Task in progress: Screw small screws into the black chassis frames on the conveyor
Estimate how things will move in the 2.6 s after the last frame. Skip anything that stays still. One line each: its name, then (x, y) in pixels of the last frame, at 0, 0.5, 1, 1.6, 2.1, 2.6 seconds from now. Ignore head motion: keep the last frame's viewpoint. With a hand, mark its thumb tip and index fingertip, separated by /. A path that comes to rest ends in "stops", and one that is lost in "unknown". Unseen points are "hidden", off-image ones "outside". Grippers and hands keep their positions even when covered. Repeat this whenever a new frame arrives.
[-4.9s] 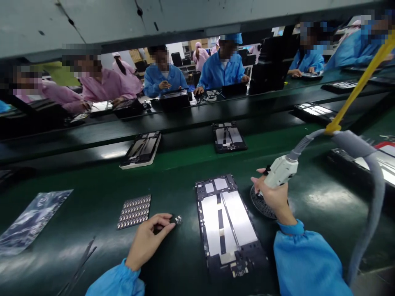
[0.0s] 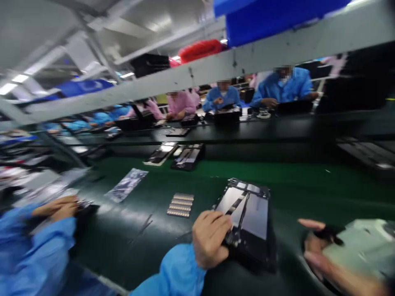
white electric screwdriver: hidden outside (386, 234) (383, 232) outside (294, 205)
black chassis frame with silver panels: (246, 217) (264, 268) (275, 261) (276, 264) stops
left hand: (223, 234)/(235, 224) outside outside (235, 258)/(237, 261) (238, 247)/(235, 248) (247, 228)/(248, 230)

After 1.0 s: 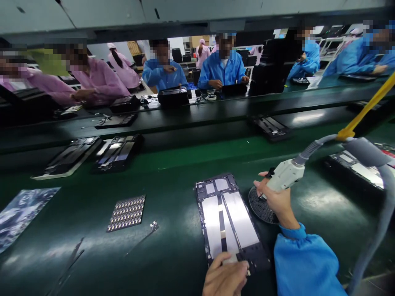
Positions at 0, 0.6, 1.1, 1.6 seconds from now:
white electric screwdriver: (285, 176) (283, 175) (290, 187) (234, 176)
left hand: (240, 274)/(245, 268) (193, 244)/(196, 244) (197, 230)/(195, 232) (204, 208)/(205, 209)
right hand: (255, 180)/(261, 175) (255, 179)/(261, 176) (259, 178)/(267, 173) (201, 193)/(206, 180)

